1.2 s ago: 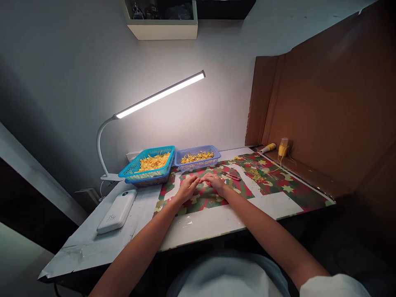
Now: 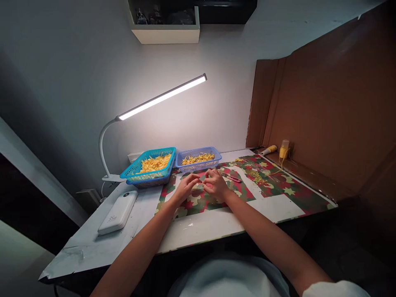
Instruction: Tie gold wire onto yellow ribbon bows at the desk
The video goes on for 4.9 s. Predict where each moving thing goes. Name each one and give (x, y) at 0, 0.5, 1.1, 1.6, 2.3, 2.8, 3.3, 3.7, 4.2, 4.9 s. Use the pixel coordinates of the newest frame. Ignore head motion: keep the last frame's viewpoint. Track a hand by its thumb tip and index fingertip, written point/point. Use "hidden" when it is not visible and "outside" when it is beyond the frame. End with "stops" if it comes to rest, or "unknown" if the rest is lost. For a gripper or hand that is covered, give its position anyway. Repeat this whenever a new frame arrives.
left hand: (198, 180)/(200, 181) (203, 183)/(200, 190) (199, 181)/(199, 188) (200, 182)/(199, 189) (200, 182)/(198, 189) (200, 182)/(198, 189) (201, 183)/(197, 190) (199, 181)/(196, 188) stops
right hand: (203, 185)/(202, 188) (203, 186)/(203, 188) (204, 184)/(202, 184) (204, 184)/(203, 185) (204, 185)/(202, 186) (204, 185)/(203, 186) (203, 185)/(202, 186) (208, 180)/(207, 182) (202, 184)/(202, 183) (208, 177)/(208, 181)

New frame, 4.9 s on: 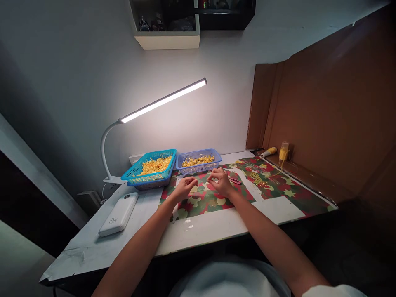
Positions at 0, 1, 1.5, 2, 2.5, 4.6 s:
purple plastic basket of bows: (199, 161) (199, 161) (199, 161) (199, 161) (199, 161) (242, 167)
red thread snips: (234, 181) (222, 172) (224, 170) (234, 164) (235, 165) hidden
thin gold wire: (203, 179) (218, 186) hidden hidden hidden hidden
left hand: (198, 181)/(196, 187) (217, 196)/(214, 204) (169, 157)/(170, 155) unknown
right hand: (208, 179)/(209, 183) (219, 169)/(222, 169) (222, 170)/(222, 166) (231, 165)/(233, 160) (231, 165)/(233, 160) (264, 161)/(263, 160)

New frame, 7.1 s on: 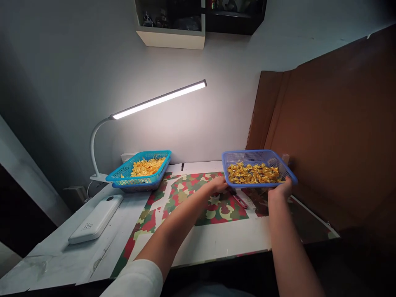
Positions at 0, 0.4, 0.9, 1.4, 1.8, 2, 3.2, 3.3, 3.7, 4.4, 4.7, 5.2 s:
purple plastic basket of bows: (257, 171) (259, 171) (218, 164) (202, 166) stops
red thread snips: (239, 200) (239, 200) (239, 200) (239, 200) (239, 200) (239, 200) (264, 182) (265, 183) stops
left hand: (228, 180)/(230, 179) (226, 186)/(225, 180) (198, 166)/(200, 170) (180, 168)/(175, 164) (222, 198)/(221, 184) (229, 197)/(224, 183) (218, 211)/(215, 192) (223, 213)/(220, 194) (251, 202)/(242, 185) (246, 188)/(239, 177) (248, 195)/(246, 182) (263, 205)/(257, 188)

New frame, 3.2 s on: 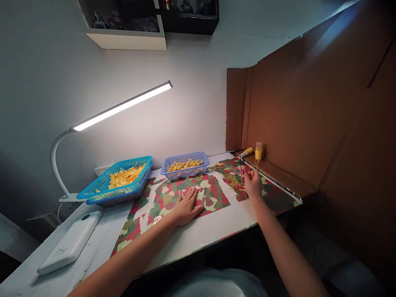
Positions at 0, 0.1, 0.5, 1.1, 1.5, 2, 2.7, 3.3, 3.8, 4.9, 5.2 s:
red thread snips: (242, 170) (242, 171) (241, 171) (242, 171) (242, 171) (243, 172) (242, 172) (208, 179) (201, 184) (182, 174) (201, 175)
left hand: (203, 205)/(199, 189) (208, 206)/(205, 189) (232, 190)/(224, 177) (227, 179)/(221, 170) (230, 185)/(228, 173) (242, 191)/(237, 177) (230, 191)/(231, 176) (181, 194)/(183, 184) (167, 189)/(169, 199) (171, 189)/(170, 199) (170, 190)/(166, 198)
right hand: (245, 172)/(249, 176) (244, 172)/(249, 175) (244, 173)/(249, 176) (244, 172)/(249, 176) (245, 172)/(251, 176) (246, 172)/(250, 176) (245, 174)/(251, 177) (211, 182)/(217, 180) (203, 180)/(207, 180) (180, 168)/(179, 169) (202, 165)/(199, 170)

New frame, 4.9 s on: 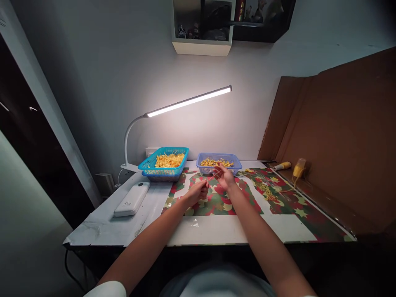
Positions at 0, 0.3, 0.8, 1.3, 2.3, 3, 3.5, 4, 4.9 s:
red thread snips: (219, 169) (233, 176) (237, 176) (237, 176) (237, 176) (239, 178) (238, 177) (236, 178) (239, 190)
yellow ribbon bow: hidden hidden hidden hidden hidden hidden (176, 156) (179, 149) (213, 177)
left hand: (209, 180)/(206, 188) (207, 180)/(202, 187) (200, 176)/(197, 182) (198, 177)/(197, 181) (208, 192)/(209, 184) (205, 189)/(199, 187) (179, 161)/(178, 157) (177, 149)/(175, 151) (212, 178)/(208, 177)
right hand: (218, 163)/(217, 164) (236, 166)/(233, 170) (238, 172)/(239, 171) unknown

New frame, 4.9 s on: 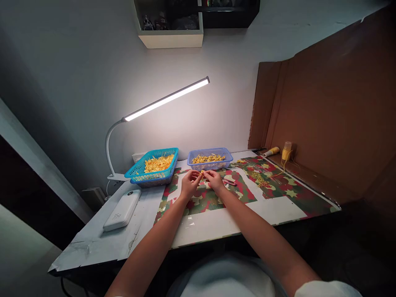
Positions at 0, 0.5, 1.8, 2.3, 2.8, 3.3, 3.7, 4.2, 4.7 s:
yellow ribbon bow: (202, 173) (205, 183) (208, 181) (221, 182) stops
handful of yellow ribbon bows: hidden hidden hidden hidden hidden (195, 182) (197, 191) (206, 195) (214, 194)
left hand: (203, 175)/(199, 174) (204, 182)/(202, 184) (193, 173)/(194, 172) unknown
right hand: (203, 172)/(203, 175) (207, 181)/(205, 180) (215, 181)/(214, 180) (223, 169)/(227, 173) (228, 168)/(228, 165) (203, 182)/(202, 178) (203, 188)/(200, 186) (219, 182)/(218, 183) (230, 166)/(228, 163)

